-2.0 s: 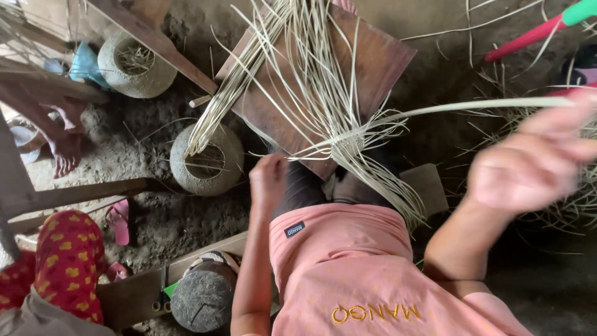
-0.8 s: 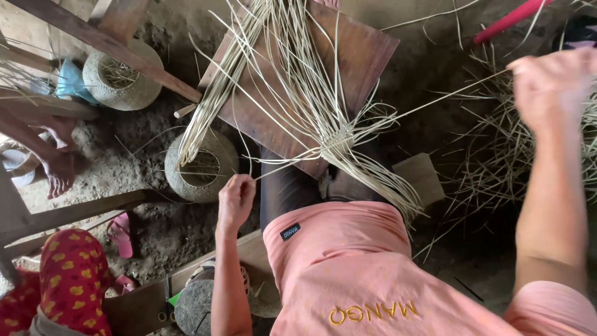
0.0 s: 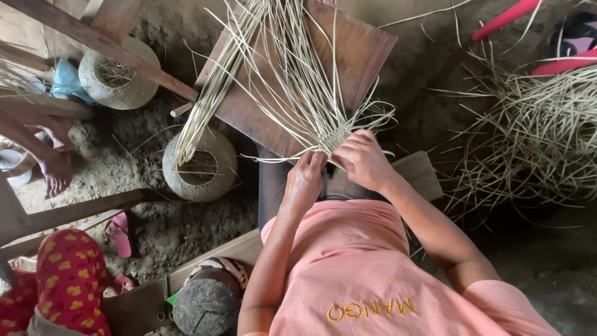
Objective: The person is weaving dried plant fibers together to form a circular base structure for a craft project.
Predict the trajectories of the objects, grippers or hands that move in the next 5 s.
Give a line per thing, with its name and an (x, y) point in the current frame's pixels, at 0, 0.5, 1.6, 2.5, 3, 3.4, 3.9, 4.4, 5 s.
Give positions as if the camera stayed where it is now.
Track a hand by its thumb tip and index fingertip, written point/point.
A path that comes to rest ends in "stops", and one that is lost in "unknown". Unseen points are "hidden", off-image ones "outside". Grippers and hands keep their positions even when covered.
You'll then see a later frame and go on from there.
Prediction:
woven fiber base with long loose strands: (334, 140) (336, 142) (331, 145) (327, 146) (309, 155) (324, 160) (322, 159) (319, 157) (328, 156)
left hand: (322, 163)/(323, 159) (298, 176)/(304, 168) (307, 148)/(304, 149) (319, 150)/(319, 148) (296, 166)/(298, 164) (303, 174)/(305, 178) (310, 170)/(311, 168) (314, 169)/(315, 169) (315, 167)/(316, 167)
right hand: (332, 154)/(334, 157) (338, 161)/(343, 164) (339, 131)/(346, 132) (327, 141)/(334, 143) (303, 155)/(308, 157) (408, 88)/(401, 88) (330, 158)/(330, 157) (306, 161)/(313, 161) (335, 154)/(330, 143)

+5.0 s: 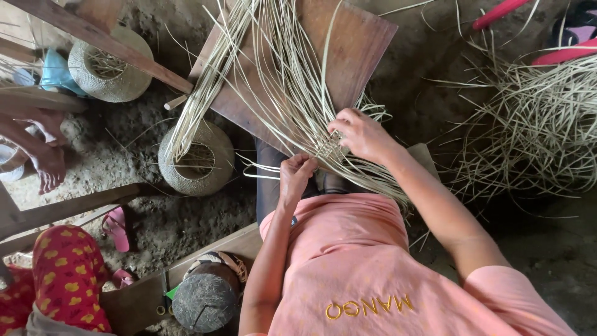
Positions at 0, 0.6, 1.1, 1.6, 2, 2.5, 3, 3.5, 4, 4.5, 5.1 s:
right hand: (334, 147)/(330, 136) (331, 152)/(321, 151) (327, 154)/(321, 154) (318, 157)/(316, 149) (339, 155)/(344, 152) (330, 153)/(327, 138) (314, 152)/(319, 151) (313, 153)/(320, 150) (318, 154)/(323, 154) (327, 145)/(325, 151) (318, 152)/(323, 153)

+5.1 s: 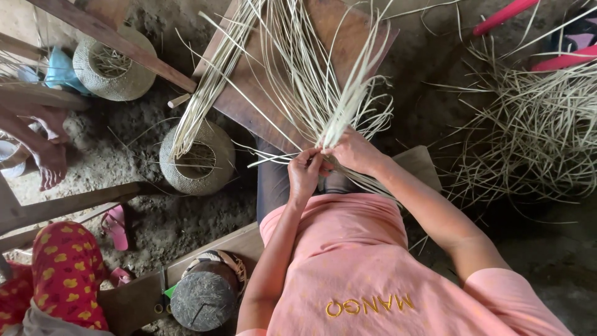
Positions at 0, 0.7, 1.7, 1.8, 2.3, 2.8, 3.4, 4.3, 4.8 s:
left hand: (320, 153)/(325, 154) (321, 153)/(327, 158) (327, 154)/(330, 159) (327, 154)/(330, 161) (331, 157)/(332, 161) (327, 157)/(329, 162) (327, 157)/(323, 160) (330, 160)/(330, 166) (329, 154)/(333, 161)
right hand: (320, 152)/(324, 153) (329, 150)/(333, 154) (331, 152)/(339, 155) (333, 153)/(340, 154) (330, 152)/(340, 154) (334, 155)/(336, 156) (328, 151)/(337, 148) (337, 148)/(340, 152) (342, 154)/(339, 157)

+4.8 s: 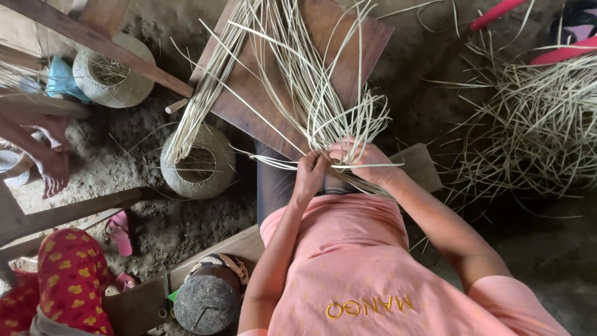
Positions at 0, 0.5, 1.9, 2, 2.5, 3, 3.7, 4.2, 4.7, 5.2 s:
woven fiber base with long loose strands: (333, 149) (331, 148) (343, 155) (343, 156) (341, 158) (340, 154) (344, 156) stops
left hand: (326, 154)/(330, 161) (330, 155)/(329, 163) (339, 163)/(337, 169) (338, 164)/(336, 170) (341, 164)/(342, 168) (338, 162)/(339, 168) (343, 160)/(343, 169) (344, 162)/(344, 170) (341, 164)/(340, 171) (352, 162)/(346, 172)
right hand: (339, 154)/(336, 157) (330, 148)/(337, 151) (362, 139)/(368, 137) (366, 136)/(370, 132) (344, 166)/(346, 162) (338, 152)/(348, 153) (349, 162)/(356, 163) (351, 149)/(350, 149) (344, 155)/(352, 157) (349, 154)/(353, 155)

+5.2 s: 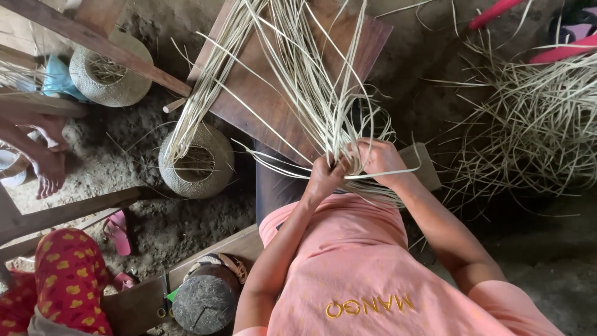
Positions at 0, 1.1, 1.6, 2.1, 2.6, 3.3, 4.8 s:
woven fiber base with long loose strands: (343, 155) (339, 147) (344, 145) (342, 143) (332, 145) (322, 145) (320, 147)
single dried fiber strand: hidden hidden hidden hidden hidden (186, 117) (176, 146)
left hand: (351, 161)/(345, 170) (327, 144)/(329, 141) (340, 137)/(338, 139) (332, 100)/(328, 101) (219, 57)/(223, 70) (167, 184)/(167, 184) (145, 199)/(153, 199)
right hand: (348, 152)/(352, 153) (483, 153)/(491, 157) (350, 177)/(371, 143) (358, 169)/(362, 165) (339, 177)/(349, 165) (327, 173)/(336, 160) (298, 154)/(293, 147)

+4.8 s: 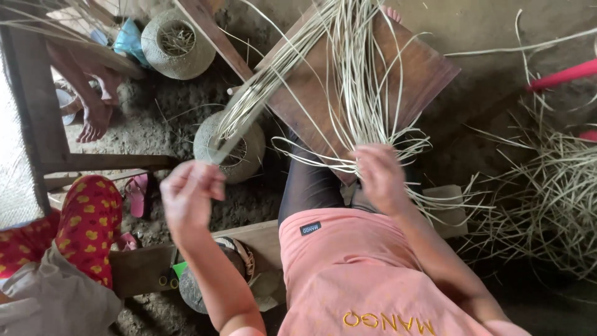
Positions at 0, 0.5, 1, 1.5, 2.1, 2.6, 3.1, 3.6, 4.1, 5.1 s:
woven fiber base with long loose strands: (368, 161) (368, 161) (368, 161) (368, 161) (368, 161) (375, 151) (381, 154) (375, 162) (372, 162) (368, 161)
single dried fiber strand: (244, 126) (273, 128) (183, 245) (169, 184) (185, 111) (452, 104) hidden hidden hidden hidden
left hand: (205, 166)/(210, 169) (258, 198)/(265, 195) (161, 293)/(154, 294) unknown
right hand: (354, 163)/(351, 155) (270, 191)/(264, 186) (272, 153)/(268, 157) (312, 122)/(308, 123) (312, 254)/(304, 254) (355, 156)/(353, 150) (378, 149)/(379, 149) (377, 148)/(381, 147) (384, 140)/(390, 145) (364, 154)/(364, 154)

